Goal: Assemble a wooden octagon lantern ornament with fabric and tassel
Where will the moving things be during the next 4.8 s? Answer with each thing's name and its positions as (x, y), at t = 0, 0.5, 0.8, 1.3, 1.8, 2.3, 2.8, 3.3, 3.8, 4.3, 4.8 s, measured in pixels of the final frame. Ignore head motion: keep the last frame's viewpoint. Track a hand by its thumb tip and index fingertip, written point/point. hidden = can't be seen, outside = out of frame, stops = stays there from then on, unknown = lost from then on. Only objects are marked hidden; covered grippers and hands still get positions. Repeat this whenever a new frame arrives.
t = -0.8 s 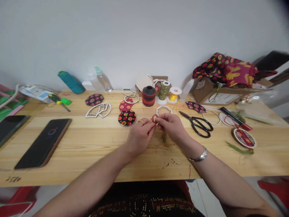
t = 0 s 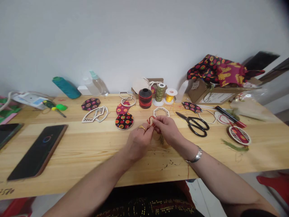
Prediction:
left hand: (151, 131)/(155, 127) (150, 128)/(151, 128) (153, 124)/(152, 119) (153, 126)/(155, 124) (154, 126)/(155, 123) (153, 127)/(154, 121) (153, 127)/(156, 126) (152, 126)/(153, 125) (152, 126)/(153, 127) (150, 123)/(150, 125) (149, 121)/(149, 123)

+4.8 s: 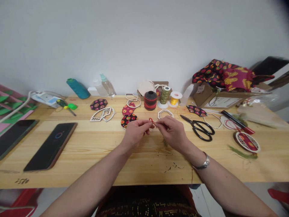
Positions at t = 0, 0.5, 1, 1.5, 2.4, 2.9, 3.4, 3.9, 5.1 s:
left hand: (154, 123)/(154, 125) (154, 123)/(152, 123) (155, 124)/(153, 124) (155, 124)/(155, 124) (158, 127)/(157, 128) (158, 127)/(157, 129) (158, 126)/(157, 128) (158, 125)/(157, 128) (157, 133)/(161, 128)
right hand: (157, 124)/(155, 126) (155, 130)/(155, 129) (153, 134)/(153, 135) (154, 123)/(155, 122) (154, 124)/(153, 124) (154, 127)/(152, 125) (154, 124)/(156, 125) (156, 122)/(158, 126) (156, 122)/(158, 126)

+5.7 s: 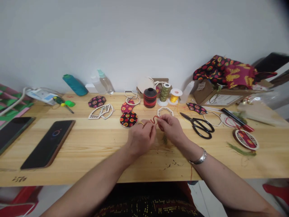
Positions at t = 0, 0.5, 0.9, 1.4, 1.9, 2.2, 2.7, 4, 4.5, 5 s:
left hand: (154, 127)/(154, 128) (157, 127)/(159, 127) (155, 126)/(156, 129) (158, 126)/(160, 124) (156, 126)/(158, 128) (158, 124)/(157, 127) (156, 122)/(155, 124) (154, 123)/(153, 123) (155, 121)/(153, 124) (156, 122)/(156, 125)
right hand: (157, 119)/(158, 123) (156, 121)/(156, 123) (155, 120)/(157, 123) (155, 120)/(156, 124) (155, 122)/(155, 124) (154, 121)/(156, 123) (155, 118)/(155, 124) (155, 129)/(154, 128) (159, 122)/(156, 124) (152, 124)/(154, 119)

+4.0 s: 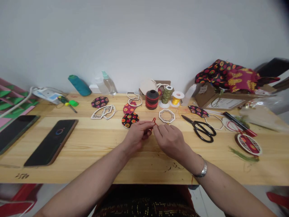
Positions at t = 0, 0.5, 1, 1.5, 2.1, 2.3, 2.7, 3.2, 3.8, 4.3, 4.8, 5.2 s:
left hand: (156, 124)/(155, 124) (157, 123)/(155, 126) (158, 124)/(158, 127) (160, 124)/(158, 128) (160, 125)/(157, 129) (159, 126)/(158, 130) (160, 125)/(158, 130) (159, 125)/(159, 129) (157, 123)/(158, 126) (159, 127)/(158, 128) (155, 121)/(156, 124) (155, 125)/(158, 129)
right hand: (156, 130)/(156, 130) (160, 123)/(158, 125) (154, 126)/(156, 121) (164, 118)/(158, 113) (156, 123)/(156, 124) (155, 126)/(155, 125) (157, 126)/(157, 126) (160, 124)/(158, 127) (161, 123)/(159, 125) (159, 124)/(158, 125) stops

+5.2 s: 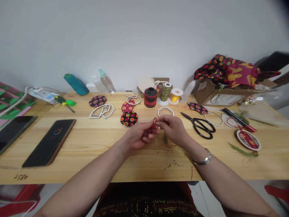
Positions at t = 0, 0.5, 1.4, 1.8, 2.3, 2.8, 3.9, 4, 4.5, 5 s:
left hand: (154, 123)/(157, 127) (159, 122)/(157, 128) (156, 122)/(156, 124) (157, 120)/(156, 123) (155, 121)/(154, 122) (154, 120)/(152, 123) (159, 125)/(156, 131) (159, 124)/(157, 131) (159, 125)/(156, 132) (156, 123)/(155, 128)
right hand: (157, 122)/(155, 125) (158, 122)/(155, 124) (157, 122)/(153, 123) (158, 121)/(156, 124) (156, 125)/(153, 124) (155, 128)/(154, 126) (159, 124)/(156, 125) stops

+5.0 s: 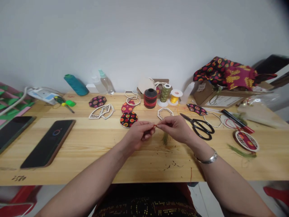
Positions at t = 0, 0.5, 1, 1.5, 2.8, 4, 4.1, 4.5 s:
red cord: (155, 126) (156, 118) (155, 117) (154, 117) (159, 126) stops
left hand: (156, 124)/(154, 129) (158, 121)/(157, 118) (162, 119)/(159, 117) (156, 119)/(156, 119) (164, 124)/(161, 130) (161, 123)/(161, 124) (162, 123)/(161, 125) (163, 123)/(163, 125)
right hand: (158, 126)/(156, 128) (158, 120)/(159, 124) (157, 118)/(156, 121) (154, 121)/(153, 123) (158, 122)/(160, 123) (162, 115)/(158, 114) (160, 121)/(156, 116) (159, 120)/(161, 123)

